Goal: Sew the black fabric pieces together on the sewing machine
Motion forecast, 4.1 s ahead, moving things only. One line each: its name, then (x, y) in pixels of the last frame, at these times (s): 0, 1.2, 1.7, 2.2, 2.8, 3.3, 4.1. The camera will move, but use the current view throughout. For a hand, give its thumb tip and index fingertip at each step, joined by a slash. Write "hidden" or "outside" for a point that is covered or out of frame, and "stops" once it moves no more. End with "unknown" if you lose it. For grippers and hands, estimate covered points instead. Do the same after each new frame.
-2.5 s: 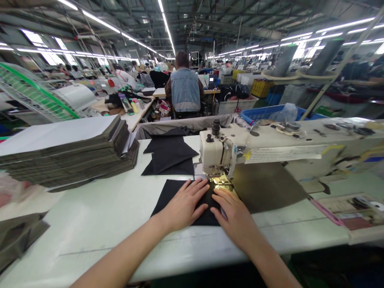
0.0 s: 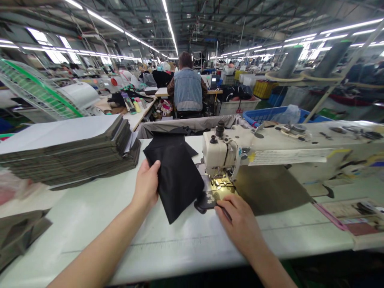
black folded fabric piece: (175, 178) (190, 204) (189, 202) (189, 201) (186, 185) (185, 175) (184, 172)
left hand: (162, 163)/(164, 153) (204, 210)/(211, 191) (202, 210)/(214, 196) (205, 232)/(222, 225) (202, 206)/(216, 203) (202, 190)/(213, 189) (201, 187)/(213, 184)
right hand: (219, 207)/(217, 206) (218, 212)/(213, 204) (221, 214)/(214, 207) (258, 208)/(262, 216) (259, 205)/(263, 208) (260, 208)/(260, 215) (259, 202)/(260, 206)

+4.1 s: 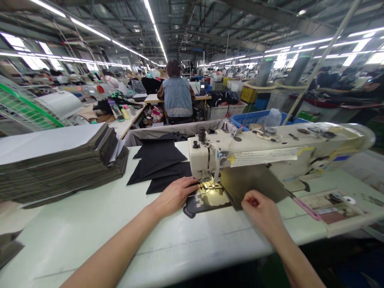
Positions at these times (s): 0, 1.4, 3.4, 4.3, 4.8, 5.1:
black and olive fabric piece: (253, 184) (253, 212) hidden hidden (247, 210) (221, 235)
left hand: (190, 192)/(202, 188) (226, 201)/(218, 206) unknown
right hand: (245, 201)/(246, 206) (242, 282)/(241, 262) unknown

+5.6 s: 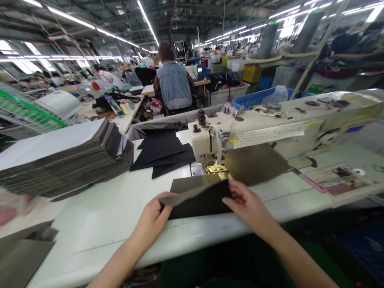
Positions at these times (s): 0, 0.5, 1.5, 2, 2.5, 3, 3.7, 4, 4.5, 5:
black and olive fabric piece: (199, 197) (196, 200) (195, 202) (196, 204) (196, 206) (192, 205) (187, 194) (186, 193) (183, 189) (178, 170)
left hand: (174, 203)/(179, 205) (176, 199)/(173, 206) (171, 191)/(170, 198) (170, 195)/(170, 200) (175, 198)/(185, 192) (190, 204)/(190, 187) unknown
right hand: (226, 200)/(223, 185) (221, 197)/(216, 194) (220, 196)/(217, 196) (220, 197)/(218, 198) (221, 200)/(211, 195) (208, 205)/(199, 193) (215, 193)/(207, 184) (215, 193)/(207, 184) (221, 205)/(213, 201) (212, 182)/(209, 180)

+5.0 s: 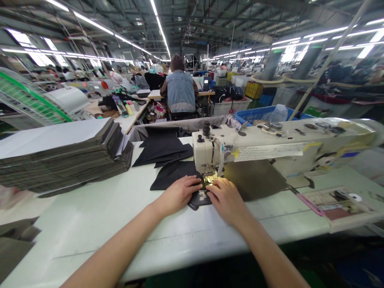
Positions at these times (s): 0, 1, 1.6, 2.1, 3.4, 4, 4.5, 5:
black and olive fabric piece: (177, 177) (163, 179) (182, 203) (182, 206) (183, 203) (184, 200) (180, 193) (177, 174)
left hand: (191, 192)/(204, 188) (175, 175)/(179, 172) (175, 205)/(180, 194) (200, 209)/(206, 192) (200, 204)/(206, 188) (199, 201)/(206, 186) (195, 216)/(210, 211) (193, 187)/(204, 184)
right hand: (210, 193)/(207, 190) (214, 204)/(211, 201) (208, 204)/(204, 199) (208, 208)/(204, 202) (208, 205)/(204, 192) (209, 203)/(204, 192) (213, 212)/(209, 206) (207, 193)/(205, 189)

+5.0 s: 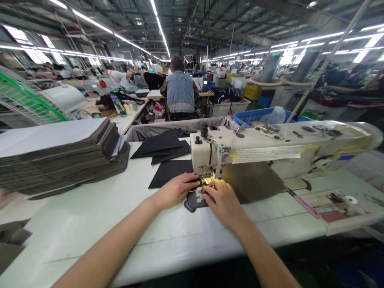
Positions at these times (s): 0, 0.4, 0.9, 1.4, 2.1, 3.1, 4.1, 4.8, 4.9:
black and olive fabric piece: (175, 175) (172, 173) (171, 172) (169, 158) stops
black and olive fabric piece: (252, 182) (252, 182) (252, 182) (251, 180) (247, 178) (182, 243) (177, 208) (184, 213) (185, 214)
left hand: (191, 188)/(202, 186) (191, 185)/(202, 182) (187, 185)/(194, 177) (180, 170)/(179, 158) (205, 211)/(219, 203) (147, 245)/(167, 228) (156, 208)/(157, 217) (161, 207)/(158, 215) (161, 207)/(156, 217)
right hand: (205, 195)/(203, 191) (207, 204)/(204, 199) (230, 199)/(226, 195) (240, 197)/(240, 201) (258, 183)/(259, 187) (228, 248)/(214, 246) (205, 212)/(203, 203) (209, 207)/(203, 205) (211, 207)/(204, 206)

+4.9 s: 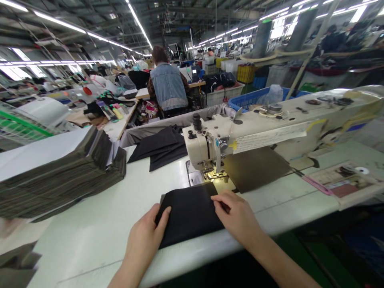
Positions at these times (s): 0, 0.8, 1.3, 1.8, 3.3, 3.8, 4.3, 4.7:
black and olive fabric piece: (190, 214) (189, 213) (187, 217) (188, 218) (180, 205) (180, 205) (176, 189) (172, 174)
left hand: (166, 209)/(163, 219) (165, 209)/(162, 218) (160, 207)/(159, 213) (161, 208)/(161, 207) (204, 203)/(206, 183) (203, 206)/(209, 190) (199, 207)/(212, 200) (195, 186)/(205, 180)
right hand: (217, 201)/(210, 201) (215, 200)/(209, 199) (216, 203)/(211, 202) (215, 204)/(210, 201) (212, 202)/(206, 194) (215, 206)/(208, 198) (214, 200)/(211, 198) (210, 189)/(207, 185)

